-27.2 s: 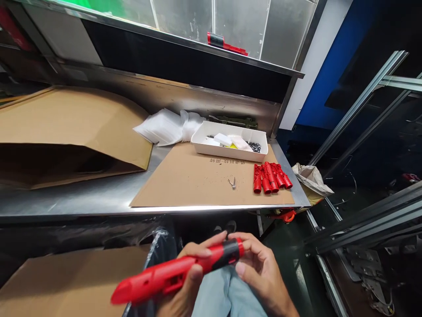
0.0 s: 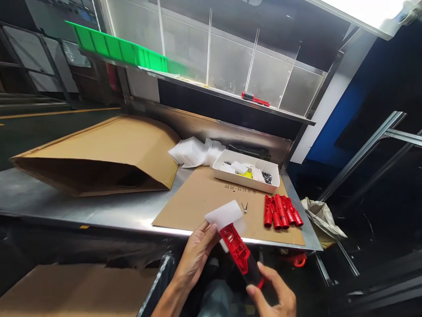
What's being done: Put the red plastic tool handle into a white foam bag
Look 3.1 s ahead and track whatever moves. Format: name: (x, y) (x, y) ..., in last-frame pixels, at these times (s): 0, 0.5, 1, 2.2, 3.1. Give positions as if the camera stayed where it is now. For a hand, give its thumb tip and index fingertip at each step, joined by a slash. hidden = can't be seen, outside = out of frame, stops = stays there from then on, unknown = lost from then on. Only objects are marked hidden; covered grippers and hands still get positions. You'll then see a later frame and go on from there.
red plastic tool handle with black grip: (240, 252) (248, 268) (241, 261) (227, 307) hidden
white foam bag: (224, 216) (236, 234) (232, 247) (229, 300) (232, 293)
left hand: (221, 221)/(225, 215) (242, 264)/(245, 253) (250, 293)/(244, 281) (224, 284)/(239, 292) (227, 295)/(232, 288)
right hand: (251, 283)/(255, 270) (256, 289)/(262, 269) (256, 285)/(269, 263) (239, 289)/(243, 304) (243, 300)/(255, 310)

